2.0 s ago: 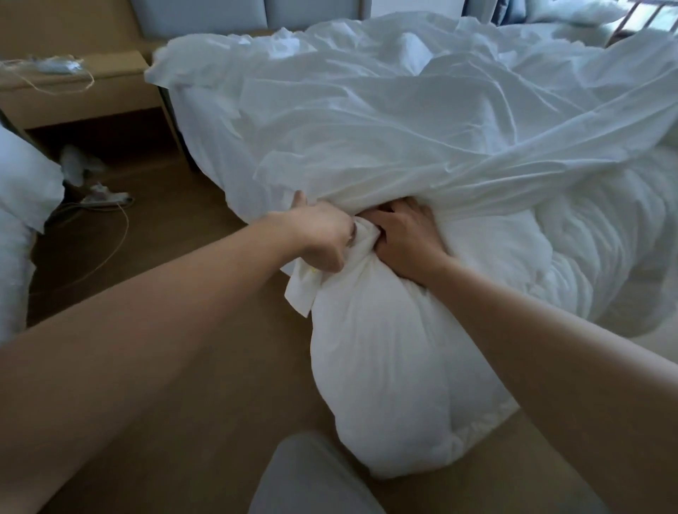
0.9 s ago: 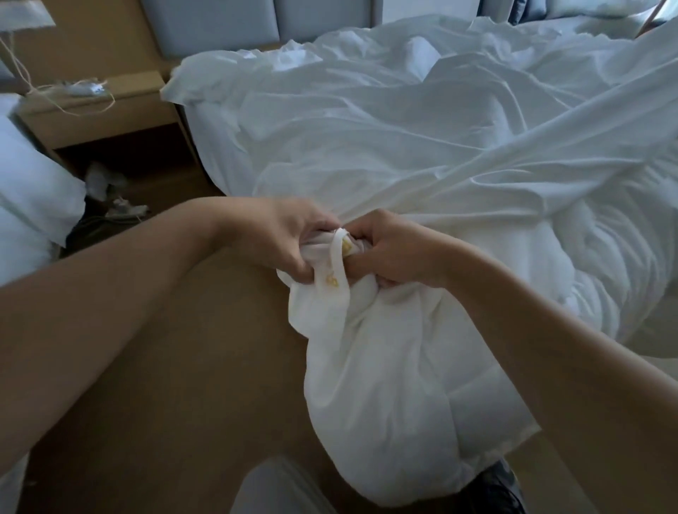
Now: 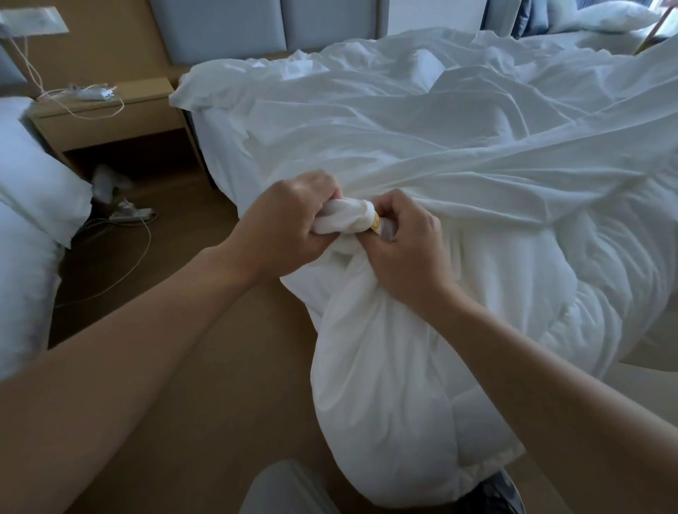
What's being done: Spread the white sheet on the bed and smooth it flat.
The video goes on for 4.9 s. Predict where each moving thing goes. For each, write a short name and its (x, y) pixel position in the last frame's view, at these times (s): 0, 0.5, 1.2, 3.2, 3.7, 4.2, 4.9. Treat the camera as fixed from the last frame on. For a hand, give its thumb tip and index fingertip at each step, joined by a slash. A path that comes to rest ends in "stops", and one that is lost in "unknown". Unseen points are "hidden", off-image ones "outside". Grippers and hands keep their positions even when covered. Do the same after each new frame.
white sheet (duvet cover): (434, 132) (458, 131) (419, 134) (421, 201) (409, 212) (407, 219) (460, 176)
white quilted duvet: (466, 286) (495, 283) (485, 330) (493, 356) (494, 353) (490, 363) (522, 365)
left hand: (341, 219)/(327, 211) (352, 212)/(340, 220) (336, 246)/(336, 241) (385, 347)/(384, 317) (386, 346)/(382, 308) (385, 350)/(384, 318) (385, 348)/(381, 322)
right hand: (354, 222)/(369, 223) (389, 211)/(380, 213) (339, 303)/(348, 288) unknown

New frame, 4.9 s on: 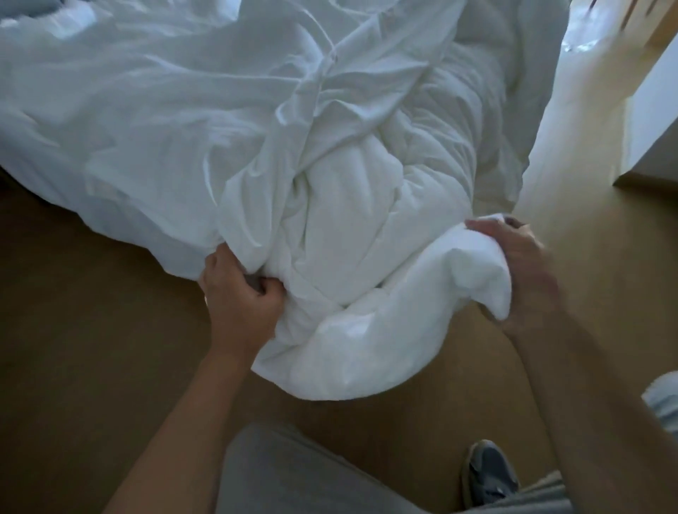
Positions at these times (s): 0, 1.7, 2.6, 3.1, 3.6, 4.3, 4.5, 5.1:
white sheet (duvet cover): (265, 95) (264, 33) (226, 25) (245, 23) (266, 26) (288, 22) (289, 22) (282, 28)
white quilted duvet: (371, 244) (350, 250) (322, 240) (324, 245) (327, 265) (348, 242) (351, 232) (340, 252)
left hand: (267, 280)/(252, 259) (202, 177)/(200, 187) (155, 153)/(194, 158) (150, 189)/(172, 159) (212, 172)/(204, 151) (239, 161)/(229, 140) (227, 145)/(226, 136) (233, 175)/(230, 183)
right hand: (460, 226)/(461, 219) (212, 145)/(242, 147) (214, 111)/(240, 113) (210, 125)/(227, 128) (220, 143)/(227, 132) (245, 150)/(238, 105) (262, 146)/(233, 99) (258, 167)/(268, 165)

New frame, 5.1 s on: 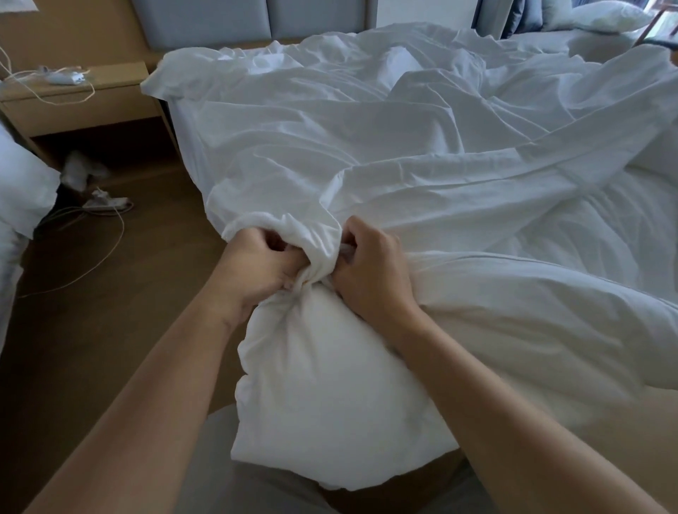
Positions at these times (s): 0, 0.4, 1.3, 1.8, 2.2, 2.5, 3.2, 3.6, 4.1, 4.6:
white sheet (duvet cover): (413, 138) (418, 134) (483, 107) (449, 78) (413, 126) (384, 79) (404, 92) (384, 89) (385, 99) (417, 100)
white quilted duvet: (381, 371) (389, 355) outside outside outside (456, 281) (433, 301) (487, 304) (434, 326) (450, 305)
left hand: (313, 251)/(309, 254) (287, 240)/(292, 257) (274, 273)/(294, 276) (259, 292)/(258, 308) (257, 282)/(269, 288) (238, 227)/(253, 228) (262, 206)/(278, 228) (261, 236)/(279, 244) (269, 257)/(285, 255) (375, 229)/(370, 233)
right hand: (339, 250)/(347, 256) (327, 216)/(344, 215) (525, 486)/(537, 475) (359, 164)/(378, 189) (316, 224)/(351, 236) (374, 19)/(402, 56) (324, 183)/(348, 198) (396, 105)/(420, 117) (366, 157)/(385, 171) (367, 214)/(374, 211)

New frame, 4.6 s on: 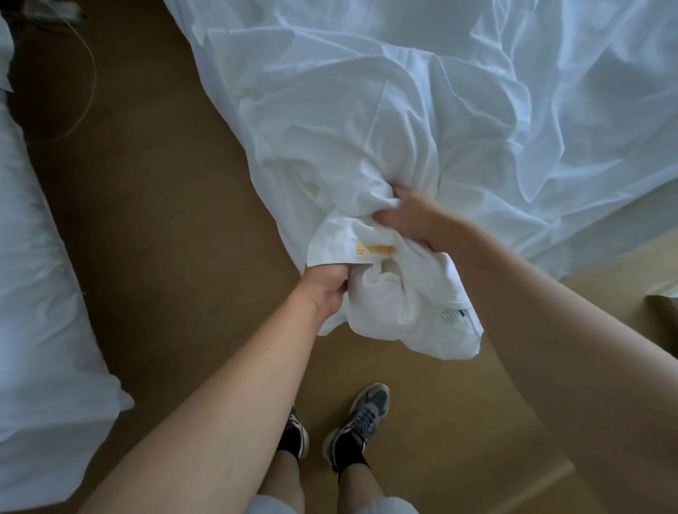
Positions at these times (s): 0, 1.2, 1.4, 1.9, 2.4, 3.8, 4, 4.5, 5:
white sheet (duvet cover): (434, 117) (545, 74) (527, 66) outside outside outside outside outside outside
white quilted duvet: (403, 307) (465, 283) (470, 286) (505, 215) (530, 167) (545, 151) (547, 144) (540, 109) (531, 59)
left hand: (372, 247)/(369, 239) (460, 158)/(469, 172) (434, 157)/(439, 165) (455, 98)/(441, 69) (459, 58)/(445, 26) outside/(456, 9) outside/(446, 16) outside outside
right hand: (370, 217)/(376, 198) (476, 192)/(484, 178) (432, 207)/(441, 193) (534, 73)/(532, 89) (568, 12)/(568, 20) (465, 78)/(464, 53) (470, 16)/(463, 4) (455, 5)/outside outside

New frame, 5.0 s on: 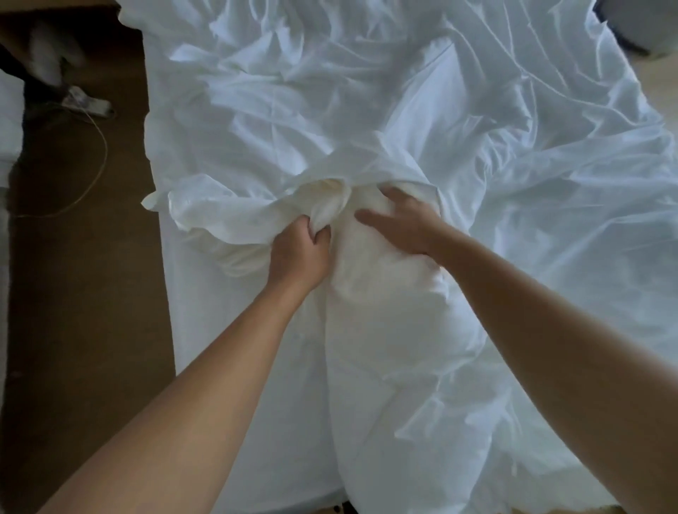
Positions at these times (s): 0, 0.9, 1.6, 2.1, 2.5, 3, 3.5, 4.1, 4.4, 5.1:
white sheet (duvet cover): (392, 127) (409, 148) (399, 179) (331, 233) (300, 292) (334, 341) (342, 405) (359, 431) (368, 395) (416, 294)
white quilted duvet: (408, 350) (402, 379) (393, 348) (383, 418) (351, 473) outside outside outside (582, 418) (582, 418)
left hand: (325, 224)/(316, 243) (316, 225)/(313, 236) (268, 267)/(255, 265) (187, 371)/(182, 379) (155, 395)/(173, 378) (117, 418)/(119, 417) (141, 504)/(147, 491) outside outside/(271, 480) (333, 353)/(305, 295)
right hand: (355, 209)/(376, 196) (360, 246)/(369, 227) (281, 317)/(282, 290) (271, 334)/(265, 343) (150, 415)/(152, 405) (197, 448)/(199, 433) outside outside outside (371, 323)/(408, 300)

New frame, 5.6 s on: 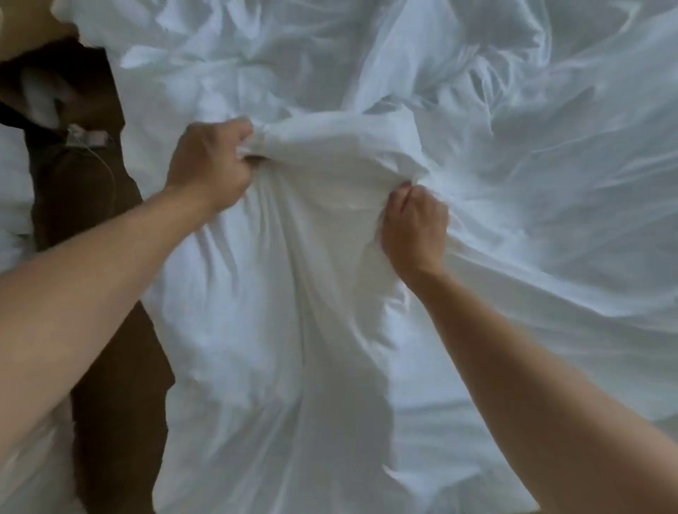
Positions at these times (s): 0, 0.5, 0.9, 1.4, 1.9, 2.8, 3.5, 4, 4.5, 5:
white sheet (duvet cover): (371, 201) (397, 192) (437, 208) (609, 184) outside (655, 102) outside outside outside outside
white quilted duvet: (636, 392) (636, 392) (636, 392) (636, 392) (636, 392) (636, 392) outside outside stops
left hand: (257, 149)/(242, 149) (320, 313)/(314, 240) (460, 331)/(460, 261) outside/(651, 276) outside outside outside outside outside outside
right hand: (416, 185)/(407, 206) (360, 290)/(379, 244) (503, 256)/(519, 223) outside outside outside outside outside outside outside

